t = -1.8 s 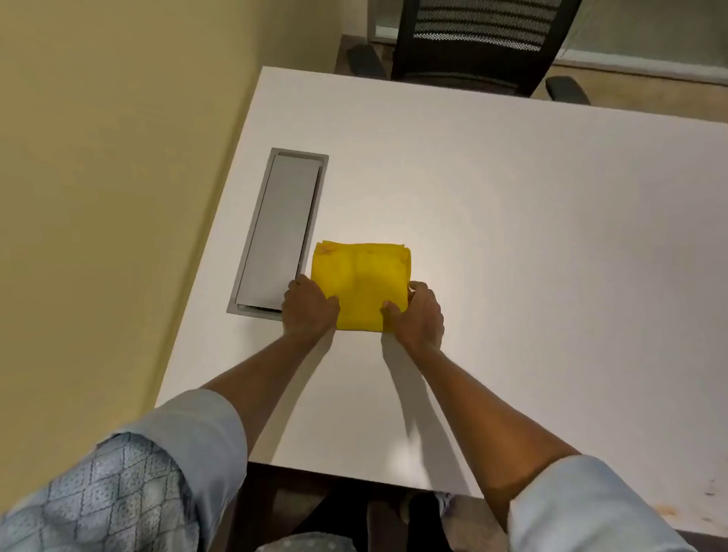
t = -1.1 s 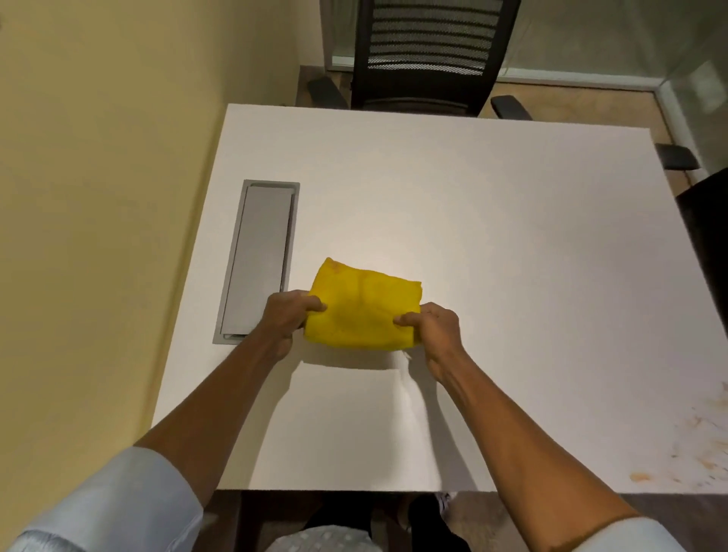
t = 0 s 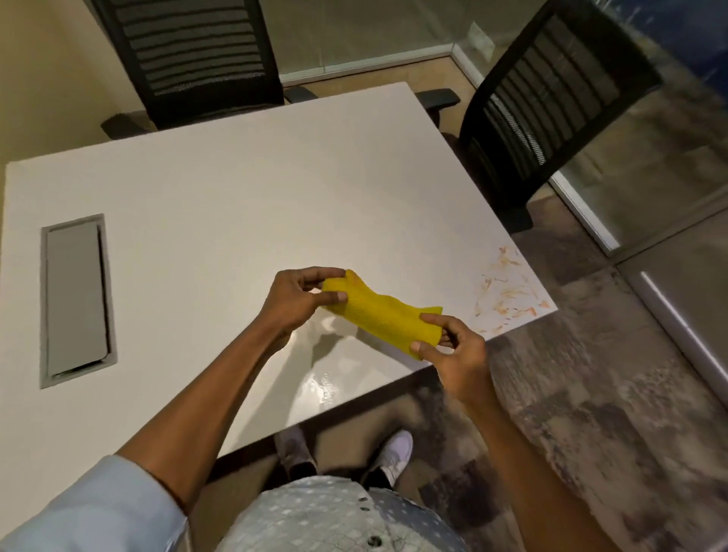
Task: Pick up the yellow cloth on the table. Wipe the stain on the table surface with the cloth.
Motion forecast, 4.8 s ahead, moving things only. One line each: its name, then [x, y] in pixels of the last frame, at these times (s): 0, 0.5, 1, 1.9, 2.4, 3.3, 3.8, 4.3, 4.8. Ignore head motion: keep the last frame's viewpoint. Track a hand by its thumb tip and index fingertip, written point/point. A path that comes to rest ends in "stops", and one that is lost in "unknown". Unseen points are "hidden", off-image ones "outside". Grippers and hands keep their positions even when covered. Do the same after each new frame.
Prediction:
yellow cloth: [382, 315] [460, 355] [439, 382] [424, 355] [442, 353] [441, 334] [449, 337] [467, 336] [470, 338]
left hand: [344, 301]/[344, 277] [422, 331]/[422, 317] [444, 359]/[449, 348] [385, 360]/[370, 317] [415, 362]/[388, 310] [414, 364]/[389, 309] [421, 365]/[389, 309] [431, 354]/[403, 299] [435, 353]/[403, 299]
right hand: [414, 345]/[423, 319] [493, 387]/[511, 385] [442, 378]/[458, 358] [420, 378]/[411, 346] [439, 380]/[434, 341] [430, 354]/[421, 317] [440, 361]/[432, 319] [466, 363]/[453, 323] [474, 366]/[463, 326]

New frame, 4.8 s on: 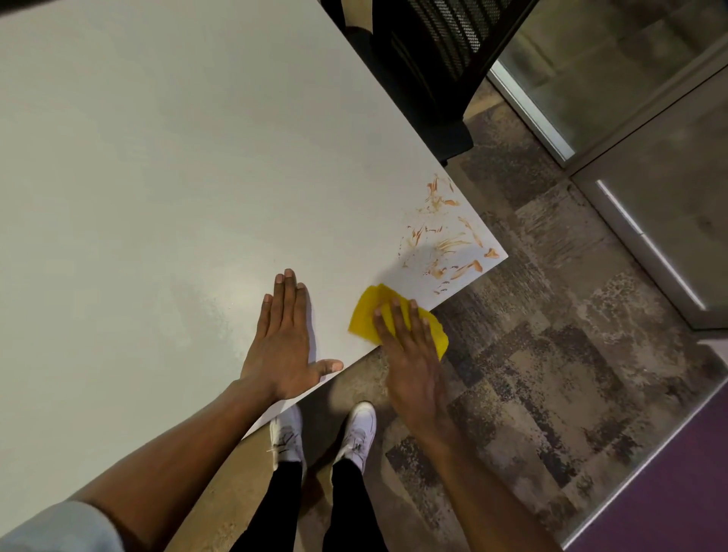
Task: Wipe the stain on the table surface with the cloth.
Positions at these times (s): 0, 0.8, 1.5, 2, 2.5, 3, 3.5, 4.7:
yellow cloth: [398, 321] [401, 310] [451, 277] [427, 294] [406, 280] [405, 256] [416, 294] [391, 227]
left hand: [346, 358]/[297, 284] [354, 356]/[301, 282] [383, 337]/[322, 268] stops
right hand: [408, 357]/[386, 308] [399, 339]/[377, 295] [448, 305]/[440, 261] [421, 321]/[409, 275] [394, 310]/[375, 264] [401, 281]/[378, 236] [402, 324]/[389, 275] [378, 248]/[364, 206]

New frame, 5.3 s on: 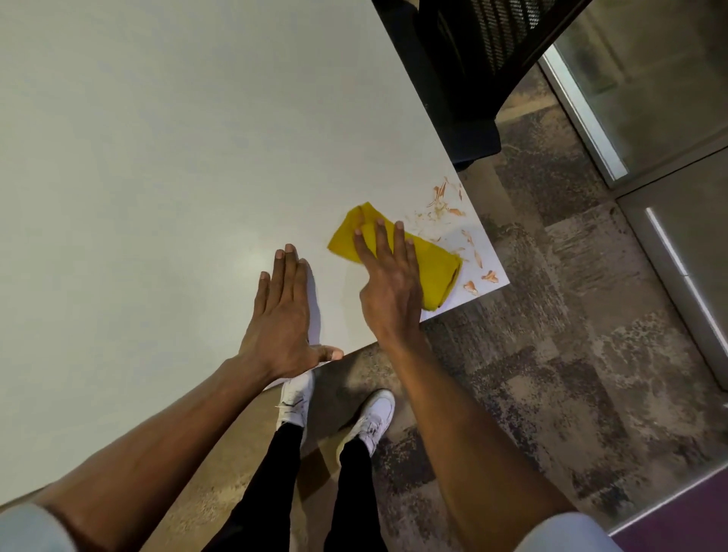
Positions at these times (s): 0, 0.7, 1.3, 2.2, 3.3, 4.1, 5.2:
yellow cloth: [394, 255] [436, 296] [451, 313] [478, 288] [462, 297] [454, 273] [435, 277]
left hand: [352, 349]/[300, 259] [391, 342]/[333, 261] [396, 332]/[338, 259] [399, 334]/[339, 257] [399, 337]/[340, 255] [395, 334]/[339, 255] [388, 296]/[329, 227]
right hand: [388, 275]/[367, 229] [431, 329]/[413, 272] [458, 347]/[436, 295] [472, 314]/[465, 264] [465, 324]/[443, 281] [450, 288]/[421, 249] [436, 298]/[401, 261]

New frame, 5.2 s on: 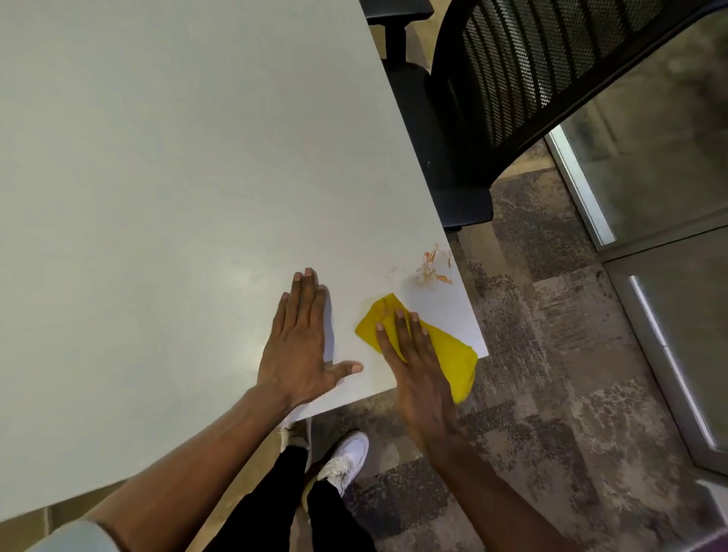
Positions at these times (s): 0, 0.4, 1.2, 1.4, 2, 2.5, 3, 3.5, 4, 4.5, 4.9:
yellow cloth: [416, 345] [390, 275] [377, 329] [391, 346] [390, 327] [394, 312] [426, 320] [432, 313] [438, 302] [460, 282] [448, 304]
left hand: [367, 362]/[319, 284] [367, 359]/[318, 270] [354, 333]/[365, 294] [360, 318]/[365, 306] [375, 284]/[363, 270] [335, 277]/[341, 253] [349, 298]/[343, 246] stops
right hand: [415, 367]/[385, 324] [376, 287]/[368, 243] [396, 339]/[386, 317] [402, 348]/[410, 321] [427, 350]/[434, 340] [367, 337]/[368, 293] [419, 344]/[407, 289] [423, 339]/[408, 285] [426, 324]/[417, 272] [453, 297]/[443, 248] [442, 325]/[428, 274]

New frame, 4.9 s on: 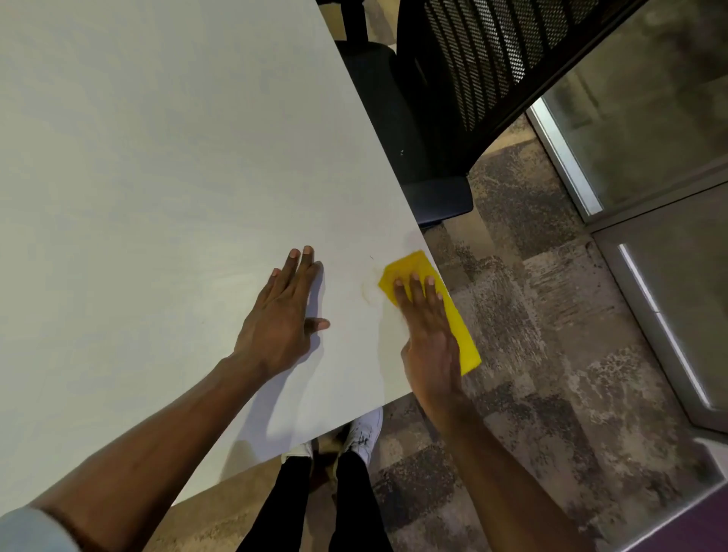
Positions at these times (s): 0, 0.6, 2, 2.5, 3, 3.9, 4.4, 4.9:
yellow cloth: [430, 312] [422, 290] [387, 363] [486, 289] [396, 277] [421, 246] [485, 322] [331, 395]
left hand: [326, 315]/[311, 258] [325, 316]/[311, 258] [305, 324]/[272, 256] [290, 324]/[270, 256] [292, 324]/[270, 254] [294, 324]/[271, 255] [293, 325]/[271, 256] [270, 318]/[270, 263]
right hand: [426, 335]/[406, 282] [423, 313]/[397, 263] [395, 385]/[359, 354] [485, 338]/[485, 288] [400, 296]/[378, 256] [422, 272]/[400, 220] [487, 382]/[482, 328] [311, 421]/[292, 395]

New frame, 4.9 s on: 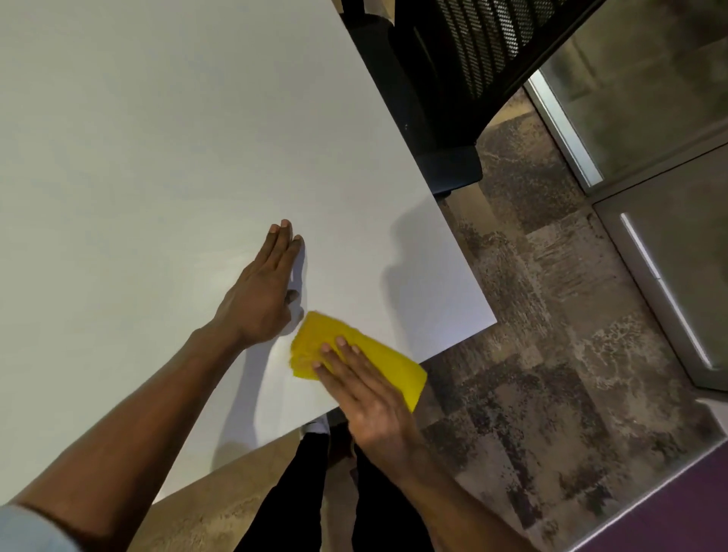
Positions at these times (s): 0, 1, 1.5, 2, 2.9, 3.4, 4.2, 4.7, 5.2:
yellow cloth: [358, 360] [424, 216] [315, 241] [348, 231] [337, 355] [442, 337] [441, 351] [434, 362] [439, 359]
left hand: [293, 291]/[289, 236] [306, 355]/[242, 293] [315, 353]/[247, 283] [291, 363]/[217, 292] [279, 428]/[199, 321] [380, 410]/[326, 322] [394, 364]/[392, 316] [410, 356]/[403, 304] [407, 356]/[404, 304]
right hand: [342, 385]/[321, 362] [430, 236]/[405, 192] [321, 258]/[285, 232] [352, 257]/[323, 221] [339, 380]/[303, 348] [448, 367]/[423, 323] [440, 384]/[443, 352] [414, 393]/[458, 365] [416, 388]/[463, 363]

